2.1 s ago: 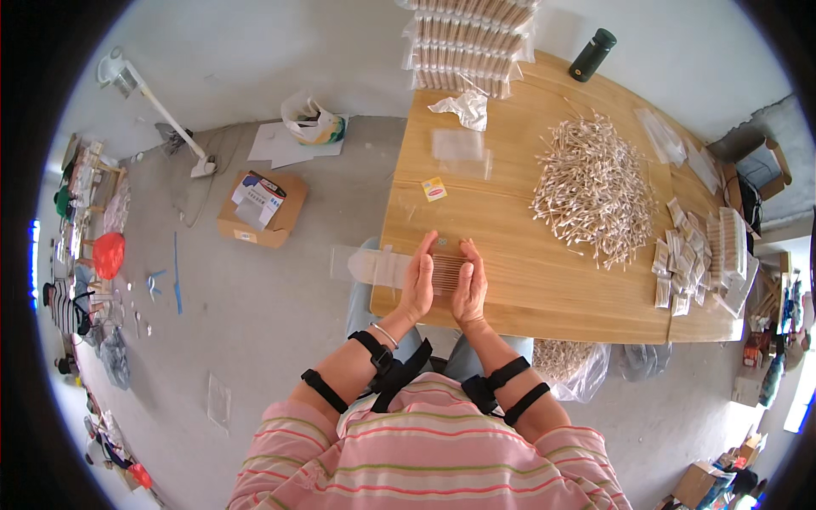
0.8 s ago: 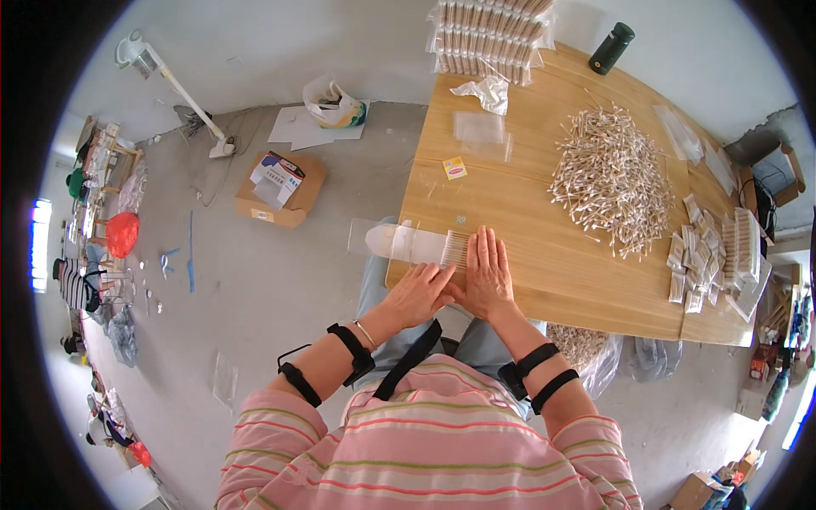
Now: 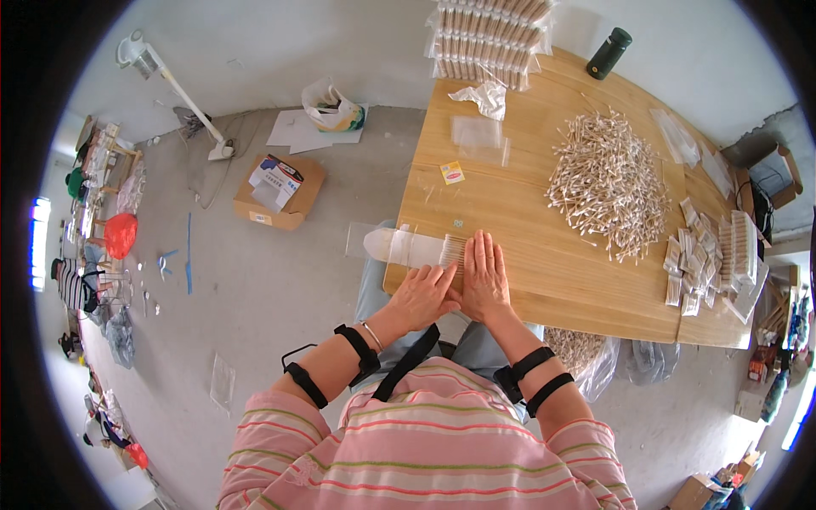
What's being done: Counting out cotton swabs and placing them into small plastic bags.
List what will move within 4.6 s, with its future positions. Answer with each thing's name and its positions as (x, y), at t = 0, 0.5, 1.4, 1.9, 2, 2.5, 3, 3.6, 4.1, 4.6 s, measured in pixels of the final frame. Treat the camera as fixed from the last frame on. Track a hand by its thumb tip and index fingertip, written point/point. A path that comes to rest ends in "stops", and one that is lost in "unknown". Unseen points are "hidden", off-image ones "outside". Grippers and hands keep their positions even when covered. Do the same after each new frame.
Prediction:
bundle of cotton swabs: (459, 254) (459, 253) (460, 254) (461, 254) (461, 255) (462, 256) (455, 260) (446, 259) (422, 250) (413, 251)
left hand: (456, 308)/(451, 264) (467, 305)/(453, 258) (470, 291)/(456, 247) (453, 277)/(454, 243) (452, 276)/(455, 240) (456, 268)/(455, 244) (448, 230)/(446, 217) unknown
right hand: (444, 286)/(473, 239) (446, 286)/(473, 239) (450, 285)/(472, 239) (445, 285)/(472, 240) (443, 285)/(472, 240) (444, 284)/(474, 239) (436, 288)/(470, 241) (430, 289)/(456, 251) (409, 275)/(433, 242) (411, 273)/(436, 239)

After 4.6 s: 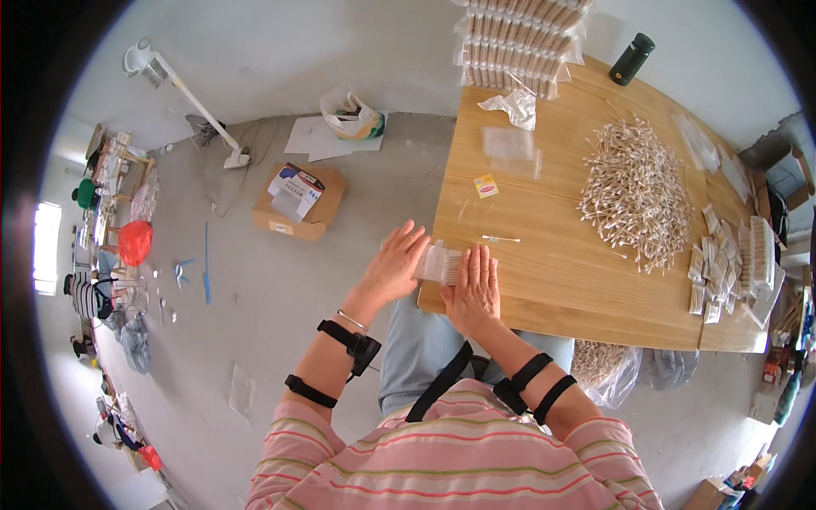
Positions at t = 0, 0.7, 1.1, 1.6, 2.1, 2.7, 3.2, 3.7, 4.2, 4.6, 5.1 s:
bundle of cotton swabs: (445, 265) (451, 264) (451, 263) (439, 263) (426, 262) (414, 259) (425, 261) stops
small yellow label card: (486, 185) (486, 185) (486, 185) (486, 185) (486, 185) (486, 185) (486, 185) (486, 185) (475, 188) (471, 204) (481, 211)
right hand: (444, 288)/(469, 253) (442, 283)/(465, 250) (441, 287)/(460, 253) (435, 290)/(458, 252) (419, 288)/(441, 250) (410, 285)/(434, 245) (435, 276)/(458, 238) (424, 289)/(447, 249) (481, 199)/(487, 189) (475, 202)/(486, 192) (481, 221)/(480, 224)

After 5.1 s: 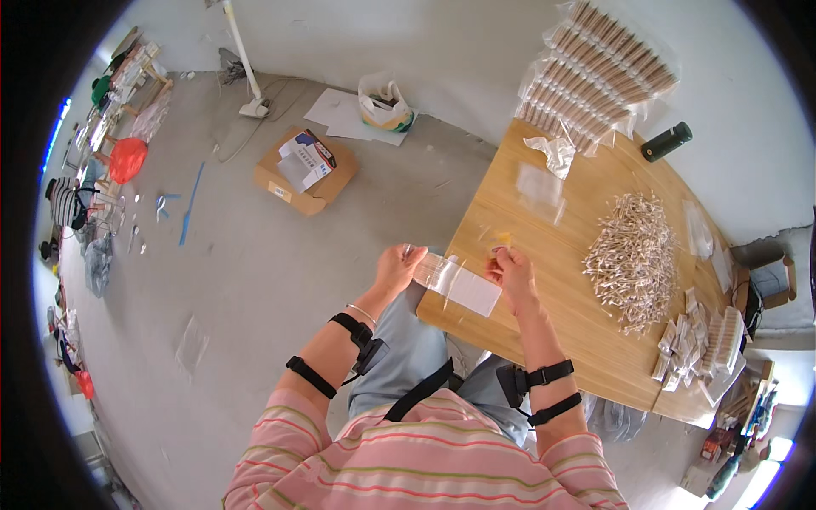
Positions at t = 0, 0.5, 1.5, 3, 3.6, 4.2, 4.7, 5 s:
small yellow label card: (502, 241) (452, 272) (431, 271) stops
single cotton swab: (511, 271) (511, 271) (511, 271) (512, 308) (512, 309) stops
left hand: (424, 247)/(416, 260) (426, 249)/(419, 258) (426, 250)/(421, 260) (496, 305)/(495, 304) stops
right hand: (494, 249)/(491, 251) (460, 271)/(462, 267) (442, 268)/(445, 263) (552, 276)/(571, 263) (571, 257)/(587, 246) (539, 308)/(550, 301) (596, 297)/(609, 292) (592, 287)/(606, 275)

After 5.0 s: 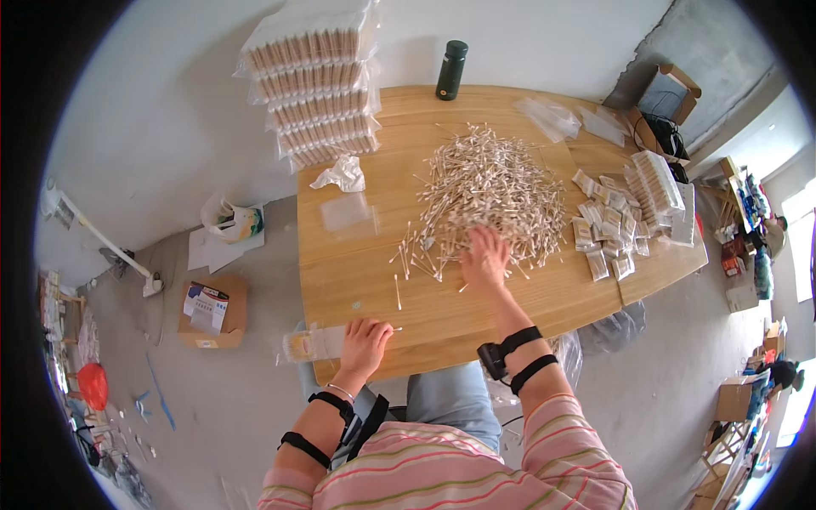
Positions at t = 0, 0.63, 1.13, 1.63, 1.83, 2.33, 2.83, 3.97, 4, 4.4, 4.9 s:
right hand: (468, 251)/(475, 230) (463, 264)/(463, 255) (499, 235)/(502, 237) (518, 250)/(522, 246) (560, 301)/(563, 296) (535, 290)/(544, 280) (427, 292)/(431, 275) (425, 245)/(426, 242) (434, 247)/(435, 245) (556, 355)/(560, 351) (468, 300)/(468, 294)

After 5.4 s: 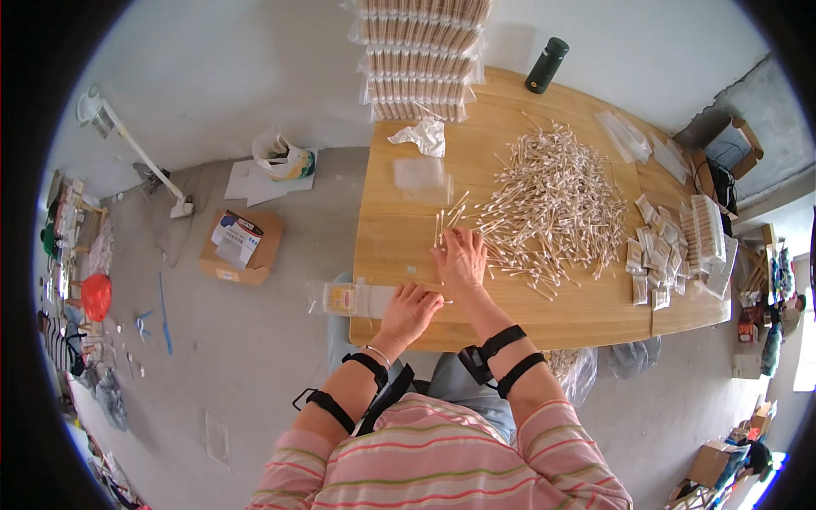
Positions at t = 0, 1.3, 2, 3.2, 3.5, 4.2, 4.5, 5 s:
left hand: (438, 303)/(437, 301) (440, 261)/(438, 249) (439, 298)/(442, 292) (439, 300)/(439, 274) (450, 270)/(450, 249) (434, 285)/(436, 270) (440, 300)/(433, 268) (432, 294)/(431, 270)
right hand: (438, 250)/(450, 233) (474, 272)/(476, 264) (477, 249)/(476, 245) (489, 285)/(491, 275) (463, 281)/(461, 272) (481, 275)/(479, 261) (465, 278)/(459, 261) (520, 300)/(529, 284)

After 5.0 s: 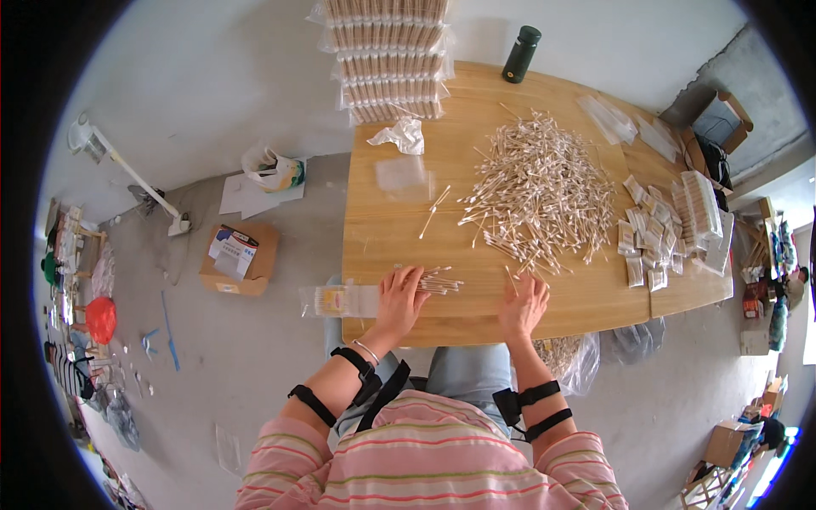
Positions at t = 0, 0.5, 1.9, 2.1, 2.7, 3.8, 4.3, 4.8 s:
small bunch of cotton swabs: (437, 283) (440, 284) (422, 283) (421, 291) (420, 284) (428, 286) (431, 265) (427, 266)
left hand: (422, 291)/(419, 268) (426, 250)/(422, 230) (395, 278)/(399, 259) (394, 279)/(401, 262) (396, 280)/(403, 261) (390, 283)/(393, 266) stops
right hand: (512, 291)/(519, 275) (463, 266)/(459, 255) (429, 296)/(441, 260) (417, 329)/(429, 286) (417, 318)/(428, 273) (433, 309)/(434, 280) (440, 279)/(443, 270) (422, 298)/(417, 286)

